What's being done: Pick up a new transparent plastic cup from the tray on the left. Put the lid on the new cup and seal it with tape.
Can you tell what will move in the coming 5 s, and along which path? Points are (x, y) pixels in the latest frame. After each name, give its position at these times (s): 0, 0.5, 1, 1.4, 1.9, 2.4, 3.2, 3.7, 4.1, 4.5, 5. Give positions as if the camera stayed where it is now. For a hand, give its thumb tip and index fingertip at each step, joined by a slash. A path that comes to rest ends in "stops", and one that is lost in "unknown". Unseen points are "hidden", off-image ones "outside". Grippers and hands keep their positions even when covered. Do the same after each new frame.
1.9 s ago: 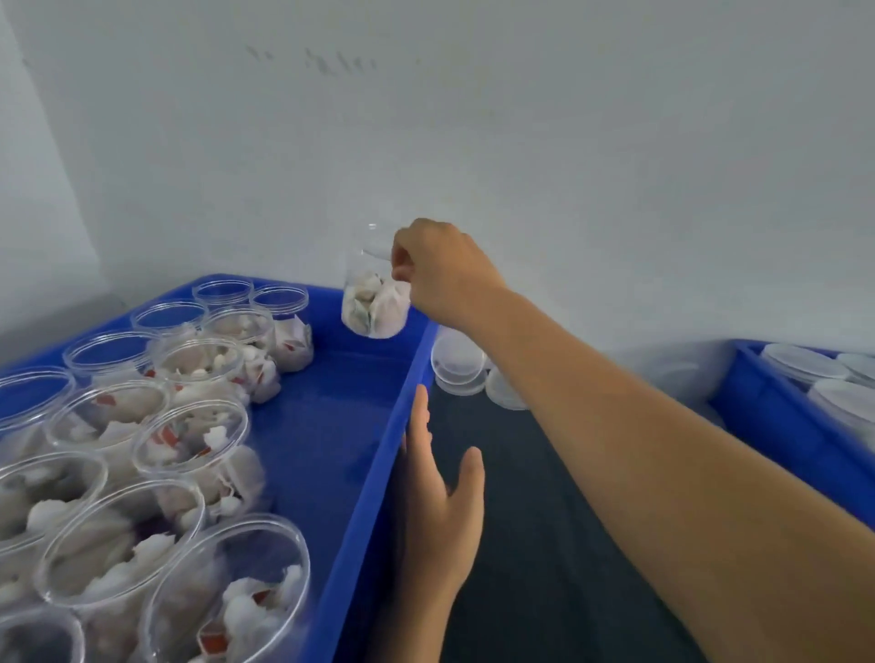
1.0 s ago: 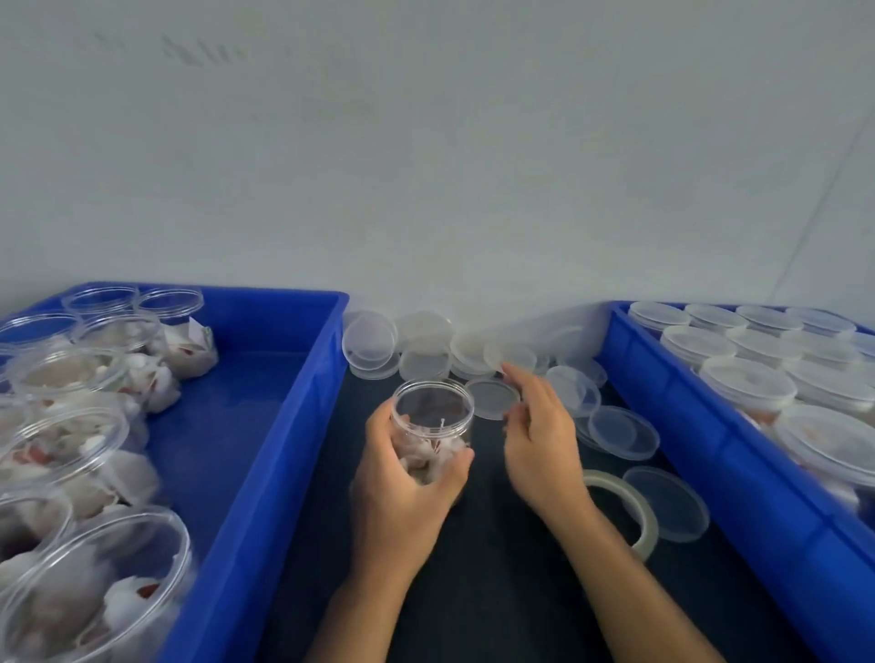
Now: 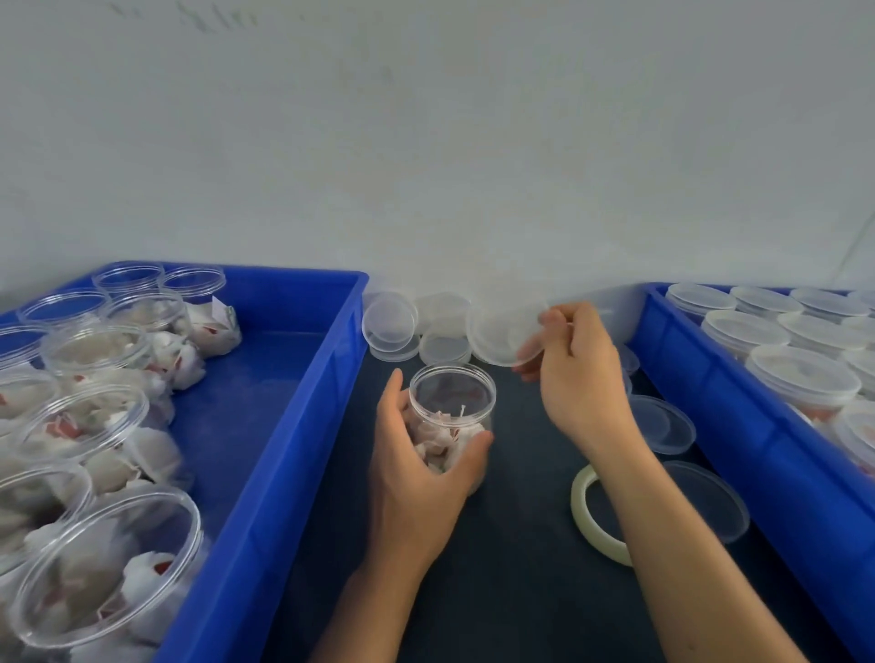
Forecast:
clear plastic cup of tea bags: (451, 427) (476, 391) (486, 382) (482, 379) (475, 377) (486, 378) (486, 385) (487, 390) (487, 395) (493, 392) (507, 399)
translucent round plastic lid: (506, 332) (477, 382) (480, 377) (487, 375) (488, 371) (502, 379) (500, 381) (501, 382) (497, 378) (501, 373) (481, 374)
left hand: (490, 442)/(404, 368) (510, 428)/(442, 355) (491, 393)/(448, 349) (522, 404)/(457, 351) (513, 415)/(457, 349) (526, 417)/(465, 353) (530, 419)/(466, 355) (533, 424)/(469, 362) (534, 430)/(469, 357) (541, 426)/(477, 366) (526, 408)/(454, 359)
right hand: (556, 313)/(539, 325) (520, 343)/(511, 375) (521, 342)/(513, 361) (483, 358)/(484, 342) (472, 391)/(482, 334) (514, 412)/(479, 343) (491, 360)/(483, 347) (485, 355)/(500, 372) (472, 379)/(486, 363) (471, 366)/(510, 385) (520, 326)/(529, 377)

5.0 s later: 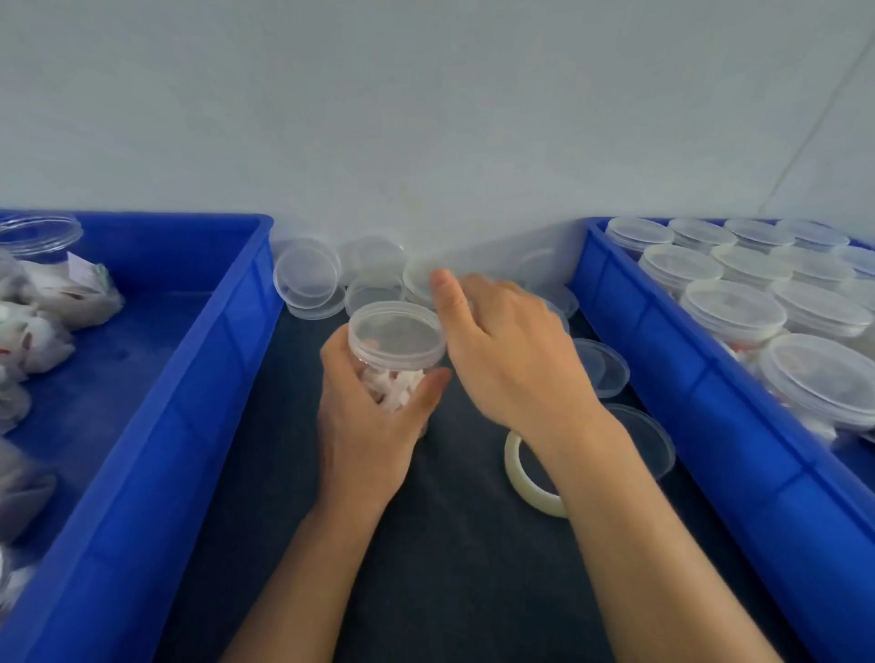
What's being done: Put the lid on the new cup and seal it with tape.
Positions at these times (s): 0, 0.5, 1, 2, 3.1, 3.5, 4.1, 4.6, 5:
clear plastic cup of tea bags: (395, 380) (385, 422) (343, 453) stops
translucent round plastic lid: (396, 334) (382, 339) (377, 355) stops
roll of clear yellowish tape: (541, 472) (551, 453) (493, 404) (474, 400) (519, 451) (491, 432) (483, 446) (463, 473) (465, 512)
left hand: (451, 369)/(369, 317) (436, 405)/(344, 351) (411, 412)/(295, 355) (451, 421)/(431, 385) (508, 447)/(511, 427) (457, 413)/(462, 366) (455, 415)/(449, 411) (451, 420)/(456, 411) (453, 429)/(464, 422)
right hand: (437, 274)/(455, 332) (493, 456)/(498, 406) (488, 403)/(482, 364) (467, 430)/(462, 413) (515, 405)/(538, 357) (461, 441)/(468, 369) (459, 464)/(465, 376) (481, 451)/(461, 393) (478, 456)/(445, 429)

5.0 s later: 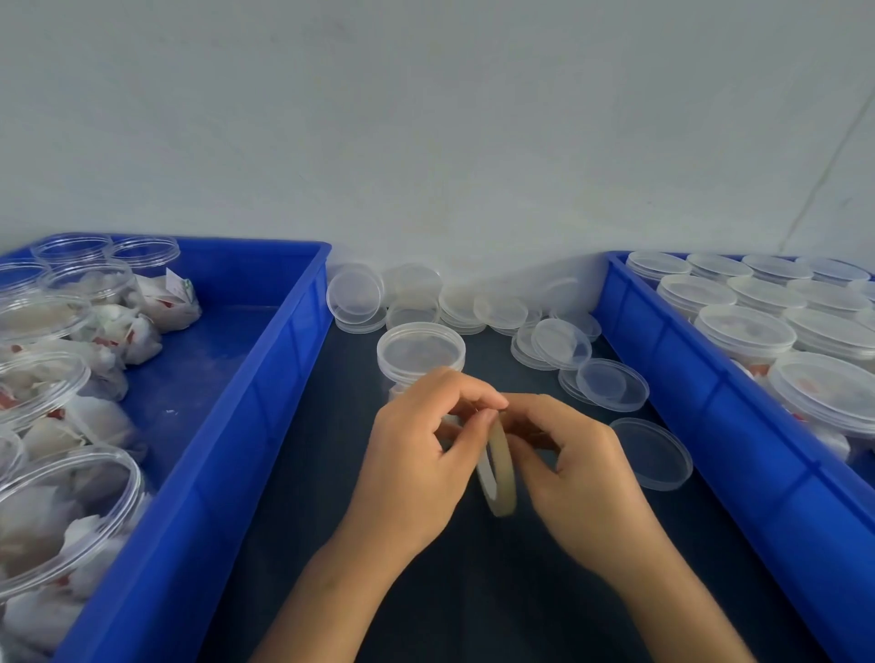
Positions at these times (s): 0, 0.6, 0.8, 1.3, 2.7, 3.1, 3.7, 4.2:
clear plastic cup of tea bags: (398, 390) (398, 390) (398, 390) (398, 390) (398, 390) (422, 397) (449, 415) (452, 417)
translucent round plastic lid: (421, 350) (421, 350) (421, 350) (421, 350) (421, 350) (422, 351) (464, 379) (467, 380)
roll of clear yellowish tape: (494, 462) (507, 465) (520, 461) (526, 447) (532, 437) (535, 432) stops
left hand: (483, 413)/(493, 405) (488, 428)/(498, 413) (482, 420)/(485, 402) (495, 413)/(491, 424) (447, 384)/(444, 362) (450, 401)/(400, 335) (478, 418)/(449, 323) (502, 406)/(450, 332)
right hand: (504, 441)/(477, 408) (494, 457)/(494, 439) (502, 444)/(500, 426) (496, 445)/(489, 439) (496, 420)/(495, 430) (497, 413)/(501, 425) (507, 407)/(507, 420) (506, 406)/(505, 415)

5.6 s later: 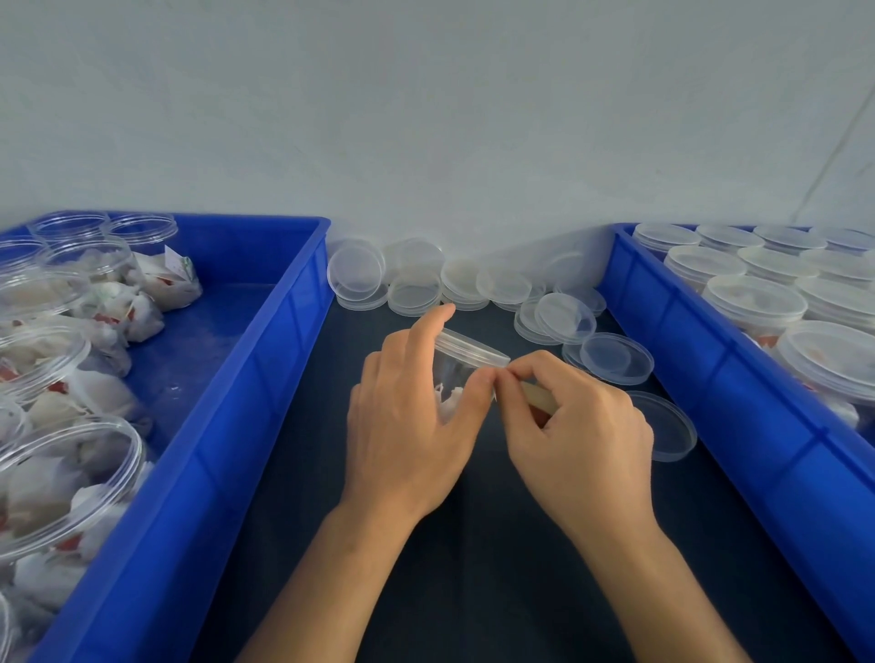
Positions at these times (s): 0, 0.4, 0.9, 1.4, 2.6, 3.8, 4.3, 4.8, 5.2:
clear plastic cup of tea bags: (450, 390) (444, 396) (452, 426) (449, 432) (453, 438) (428, 443) (440, 422) (437, 436) (436, 442)
translucent round plastic lid: (468, 349) (459, 347) (456, 353) (457, 355) (462, 362) (462, 378) (462, 367) (453, 364) (461, 371)
roll of clear yellowish tape: (537, 398) (526, 392) (507, 374) hidden (517, 394) hidden hidden hidden hidden
left hand: (491, 366)/(451, 304) (470, 360)/(447, 320) (455, 359)/(445, 338) (456, 358)/(449, 340) (468, 357)/(442, 318) (417, 350)/(453, 345) (480, 369)/(440, 354) (451, 350)/(432, 352) (449, 358)/(442, 359)
right hand: (502, 372)/(505, 389) (507, 379)/(502, 374) (520, 372)/(515, 359) (515, 372)/(496, 349) (505, 388)/(473, 355) (489, 406)/(468, 365) (490, 395)/(469, 364) (503, 393)/(486, 354) (498, 402)/(477, 370)

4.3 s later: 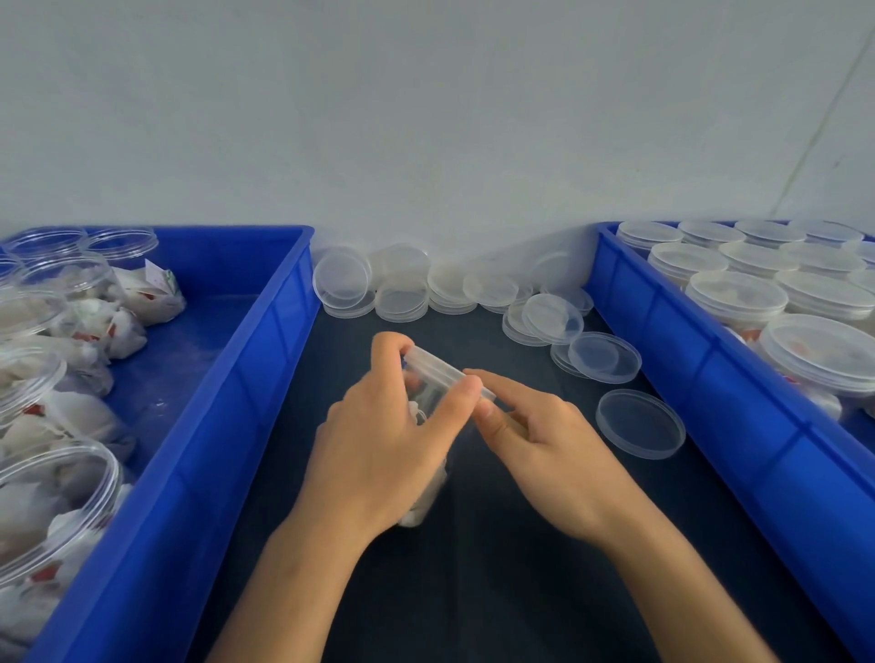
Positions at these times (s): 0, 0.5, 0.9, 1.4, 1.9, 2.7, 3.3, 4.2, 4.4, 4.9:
clear plastic cup of tea bags: (427, 431) (423, 445) (422, 451) (444, 448) (431, 441) (448, 453) (437, 440) (447, 450) (449, 453) (434, 442)
translucent round plastic lid: (447, 375) (437, 371) (446, 379) (457, 371) (443, 368) (468, 377) (450, 366) (463, 373) (462, 375) (444, 368)
left hand: (463, 376)/(424, 362) (434, 358)/(416, 359) (432, 366)/(427, 366) (480, 377)/(438, 358) (449, 367)/(424, 367) (464, 377)/(444, 361) (453, 372)/(438, 362) (451, 363)/(447, 377) (475, 385)/(437, 367) (459, 371)/(427, 367)
right hand: (476, 402)/(455, 370) (490, 398)/(472, 359) (484, 408)/(463, 376) (484, 396)/(494, 442) (492, 397)/(470, 365) (498, 406)/(465, 387) (497, 393)/(461, 377) (510, 385)/(482, 368) (512, 388)/(485, 369) (507, 393)/(480, 355)

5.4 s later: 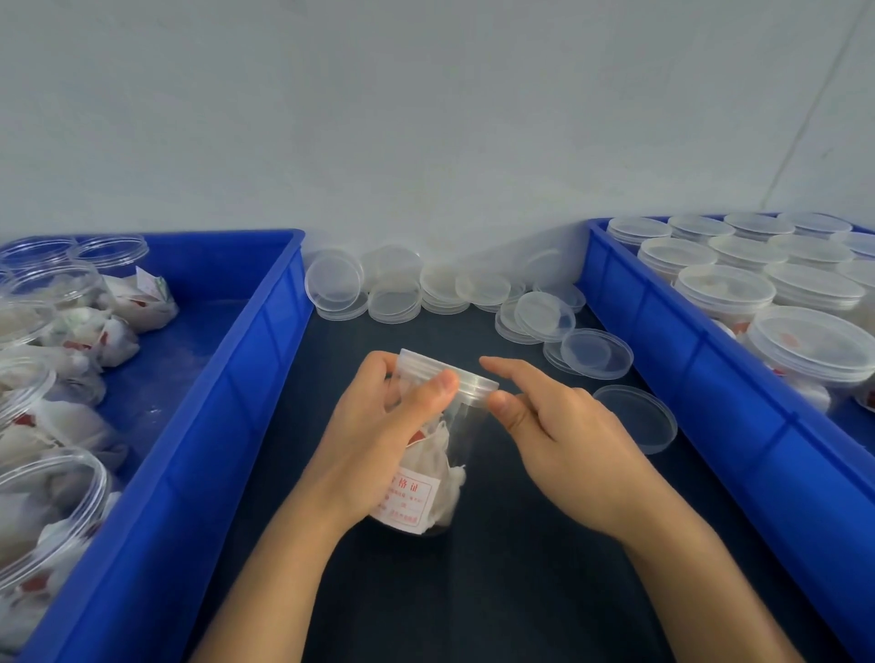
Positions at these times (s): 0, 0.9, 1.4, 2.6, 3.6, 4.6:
clear plastic cup of tea bags: (428, 448) (430, 448) (432, 453) (430, 439) (448, 436) (428, 457)
left hand: (446, 376)/(432, 376) (450, 377)/(422, 336) (448, 381)/(431, 339) (442, 372)/(422, 346) (463, 383)/(431, 332) (435, 374)/(440, 363)
right hand: (493, 397)/(476, 356) (494, 392)/(477, 342) (493, 398)/(472, 369) (485, 398)/(475, 365) (480, 389)/(454, 362) (483, 398)/(468, 374)

